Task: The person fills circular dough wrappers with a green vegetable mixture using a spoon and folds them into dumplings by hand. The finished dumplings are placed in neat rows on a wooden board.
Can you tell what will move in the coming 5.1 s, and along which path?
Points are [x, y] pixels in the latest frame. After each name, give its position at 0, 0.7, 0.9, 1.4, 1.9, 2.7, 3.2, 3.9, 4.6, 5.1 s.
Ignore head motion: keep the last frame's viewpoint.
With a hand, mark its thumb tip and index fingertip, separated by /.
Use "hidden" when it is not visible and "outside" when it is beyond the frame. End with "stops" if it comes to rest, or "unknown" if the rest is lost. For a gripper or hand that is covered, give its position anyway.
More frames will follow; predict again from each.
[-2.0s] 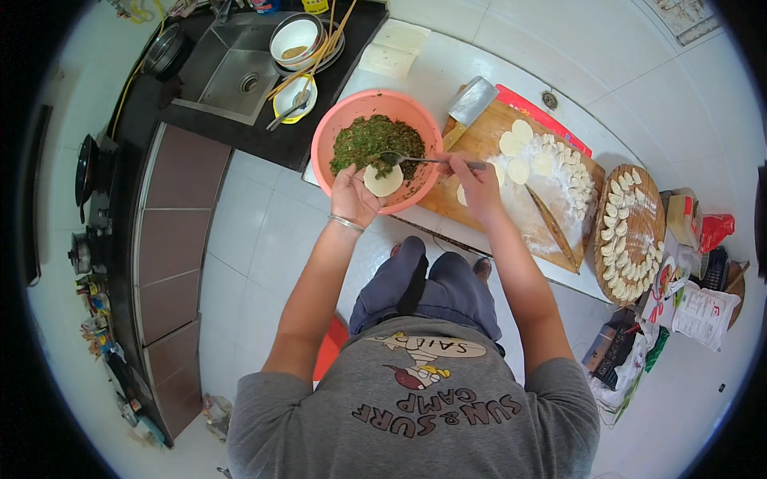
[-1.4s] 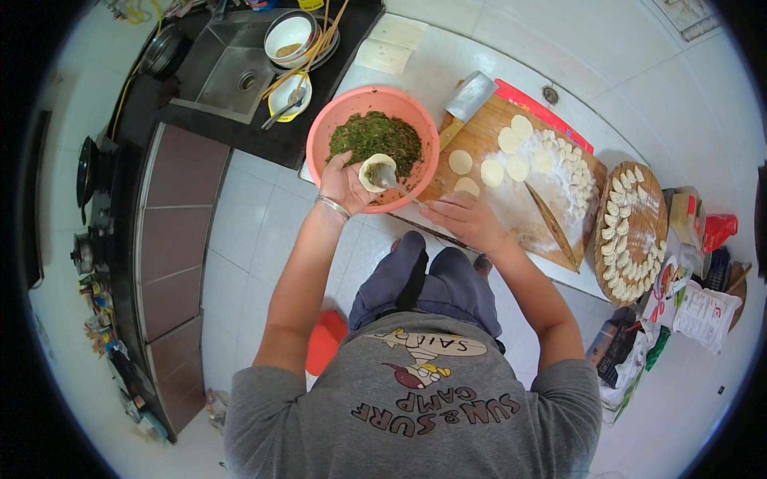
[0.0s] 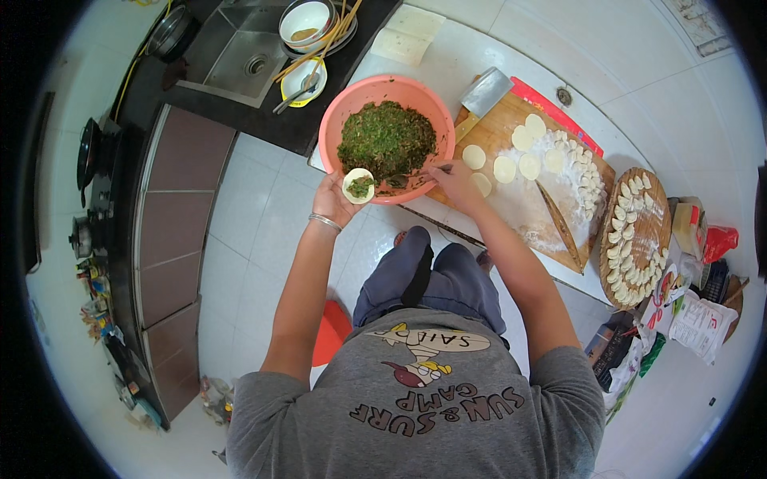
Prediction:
metal spoon: [422, 172] [409, 190] [412, 191] [445, 168] [441, 169] [435, 171] [410, 190] [418, 184] [431, 195] [431, 195]
round dough dumpling wrapper: [358, 186] [377, 170] [379, 171] [378, 165] [379, 165] [382, 165] [383, 165] [399, 167] [593, 241] [615, 263]
left hand: [336, 169]/[357, 164] [351, 151]/[380, 152] [356, 148]/[384, 150] [355, 147]/[380, 144] [354, 150]/[380, 147] [355, 149]/[386, 146] [356, 148]/[387, 146] [366, 148]/[403, 146] [585, 222]/[593, 219] [614, 250]/[615, 248]
right hand: [430, 170]/[427, 169] [437, 213]/[419, 201] [443, 211]/[429, 198] [467, 178]/[456, 170] unknown

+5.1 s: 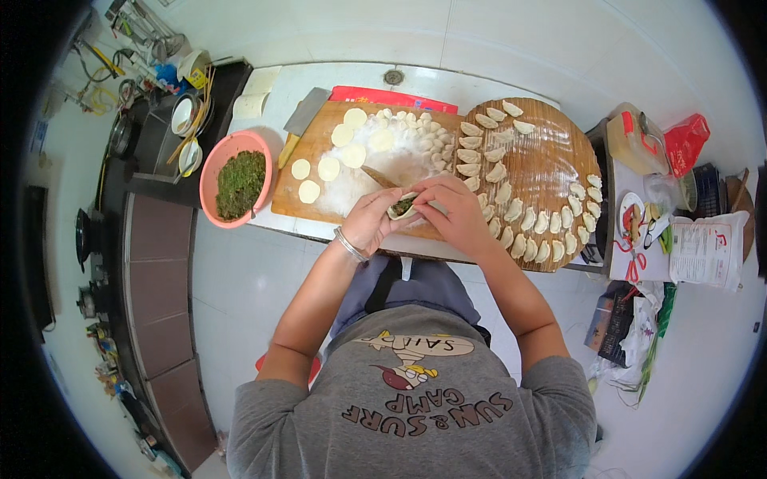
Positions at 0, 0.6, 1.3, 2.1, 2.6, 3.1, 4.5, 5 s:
round dough dumpling wrapper: [404, 206] [399, 191] [400, 198] [401, 199] [397, 199] [397, 187] [402, 202] [406, 205]
left hand: [397, 193]/[413, 191] [379, 173]/[403, 177] [377, 180]/[400, 189] [383, 181]/[409, 185] [383, 180]/[408, 186] [372, 169]/[404, 173] [393, 172]/[426, 190] [397, 174]/[427, 190]
right hand: [421, 208]/[424, 202] [424, 185]/[426, 174] [426, 205]/[433, 196] [424, 203]/[429, 192] [418, 202]/[422, 186] [417, 195]/[419, 183] [412, 202]/[410, 194] [413, 197]/[412, 190]

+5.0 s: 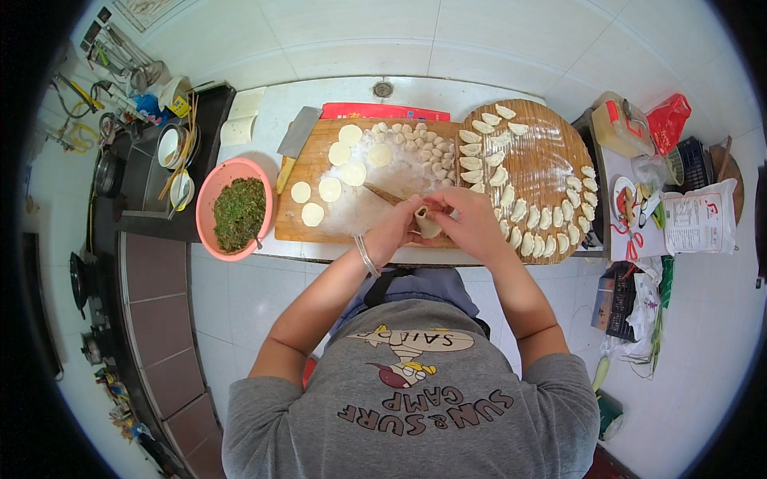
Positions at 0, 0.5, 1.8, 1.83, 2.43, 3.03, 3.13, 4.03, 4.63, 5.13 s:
round dough dumpling wrapper: [425, 222] [425, 222] [416, 183] [416, 184] [418, 192] [428, 200] [430, 200] [444, 217] [453, 224] [465, 227]
left hand: [414, 192]/[441, 203] [408, 192]/[437, 206] [375, 166]/[422, 168] [376, 166]/[424, 168] [378, 172]/[425, 173] [392, 175]/[437, 181] [395, 177]/[439, 182] [420, 187]/[453, 196] [434, 190]/[463, 208] [449, 192]/[473, 214]
right hand: [432, 213]/[431, 206] [432, 212]/[429, 203] [437, 207]/[436, 199] [436, 206]/[437, 198] [443, 211]/[441, 199] [451, 210]/[449, 201] [450, 211]/[448, 202] [459, 217]/[459, 210] [469, 215]/[467, 209] [474, 218]/[471, 211]

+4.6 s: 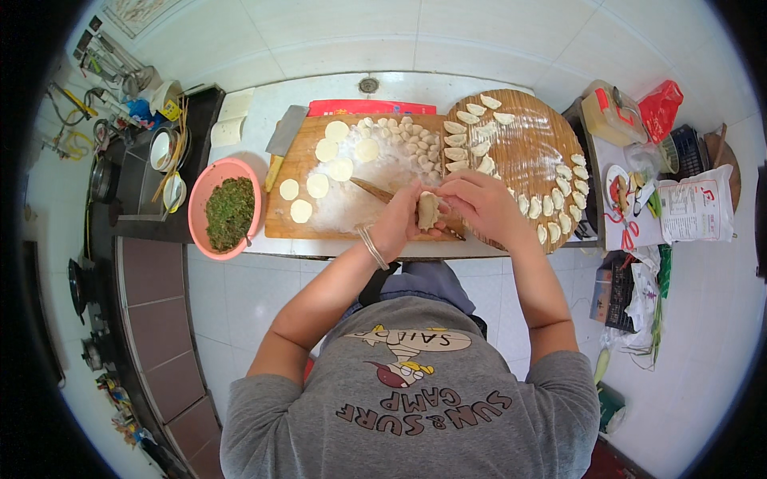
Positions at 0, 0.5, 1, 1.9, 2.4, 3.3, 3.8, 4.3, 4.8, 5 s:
round dough dumpling wrapper: [428, 210] [441, 213] [472, 211] [561, 167] [562, 153] [547, 148] hidden hidden hidden hidden
round dough dumpling wrapper: [301, 211] [301, 211] [301, 211] [301, 211] [301, 211] [304, 211] [303, 204] [221, 266] [217, 273] [215, 271]
left hand: [414, 180]/[445, 197] [430, 181]/[456, 203] [454, 177]/[480, 210] [529, 173]/[527, 186] [508, 168]/[506, 181] [302, 218]/[286, 213] [313, 209]/[310, 208] [229, 268]/[232, 258] [224, 277]/[230, 267] [221, 275]/[227, 265]
right hand: [451, 203]/[448, 197] [455, 206]/[452, 199] [479, 208]/[477, 201] [547, 181]/[548, 169] [561, 160]/[553, 153] [385, 198]/[382, 190] [350, 218]/[350, 209] [259, 245]/[251, 239] [252, 235]/[248, 235] [253, 237]/[253, 239]

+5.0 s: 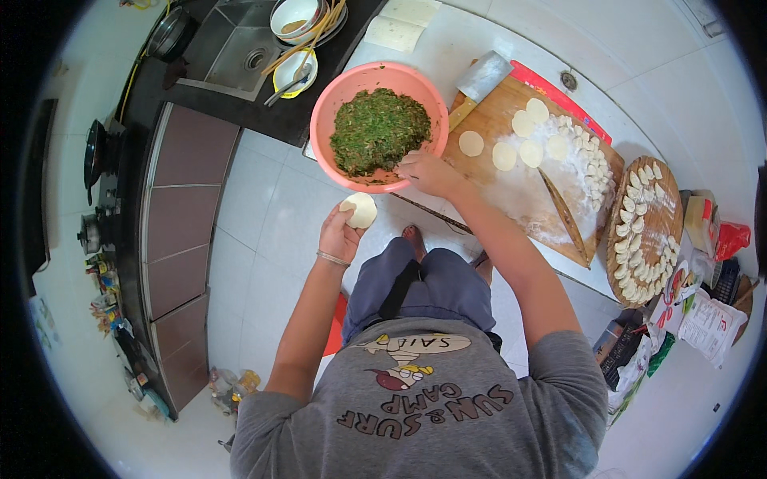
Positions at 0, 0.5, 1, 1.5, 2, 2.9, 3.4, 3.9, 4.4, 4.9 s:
metal spoon: [398, 168] [423, 152] [416, 175] [418, 189] [442, 154] [425, 153] [413, 160] [406, 159] [404, 169] [399, 166]
round dough dumpling wrapper: [358, 210] [349, 188] [387, 165] [389, 162] [385, 154] [383, 154] [377, 153] [372, 151] [351, 160] [348, 180]
left hand: [349, 210]/[357, 197] [332, 182]/[346, 174] [353, 145]/[388, 139] [361, 141]/[391, 137] [357, 138]/[389, 133] [357, 137]/[387, 133] [352, 138]/[379, 132] [347, 138]/[373, 132] [322, 152]/[349, 143] [321, 170]/[349, 164]
right hand: [408, 178]/[404, 178] [432, 145]/[424, 149] [443, 197]/[428, 183] [448, 215]/[433, 204] [460, 171]/[452, 156] [442, 162]/[434, 152] [433, 175]/[420, 162] [431, 179]/[420, 164] [420, 179]/[407, 166] [415, 171]/[409, 170]

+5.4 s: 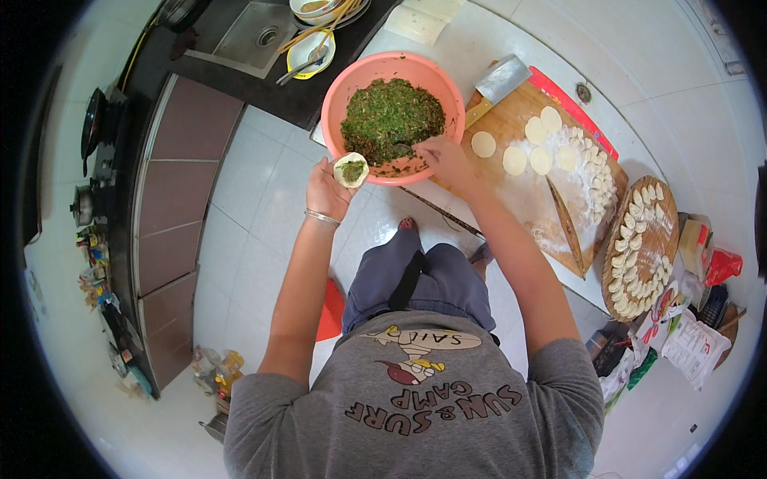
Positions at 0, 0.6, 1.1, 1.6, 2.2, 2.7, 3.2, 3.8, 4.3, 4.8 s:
metal spoon: [415, 150] [409, 151] [413, 153] [419, 148] [441, 147] [431, 157] [428, 156] [433, 143] [423, 151] [422, 157]
round dough dumpling wrapper: [350, 170] [346, 170] [343, 172] [368, 152] [382, 145] [390, 142] [391, 142] [391, 135] [391, 134] [368, 141]
left hand: [324, 158]/[351, 154] [318, 158]/[346, 154] [317, 160]/[344, 155] [337, 134]/[368, 129] [357, 122]/[385, 119] [361, 121]/[391, 119] [360, 121]/[394, 120] [352, 120]/[391, 114] [354, 120]/[389, 112] [336, 130]/[363, 120]
right hand: [422, 152]/[416, 147] [415, 153]/[409, 151] [422, 148]/[417, 149] [441, 163]/[430, 151] [461, 165]/[452, 154] [443, 165]/[434, 156] [446, 170]/[432, 158] [448, 174]/[441, 158] [440, 179]/[431, 161] [437, 174]/[426, 161]

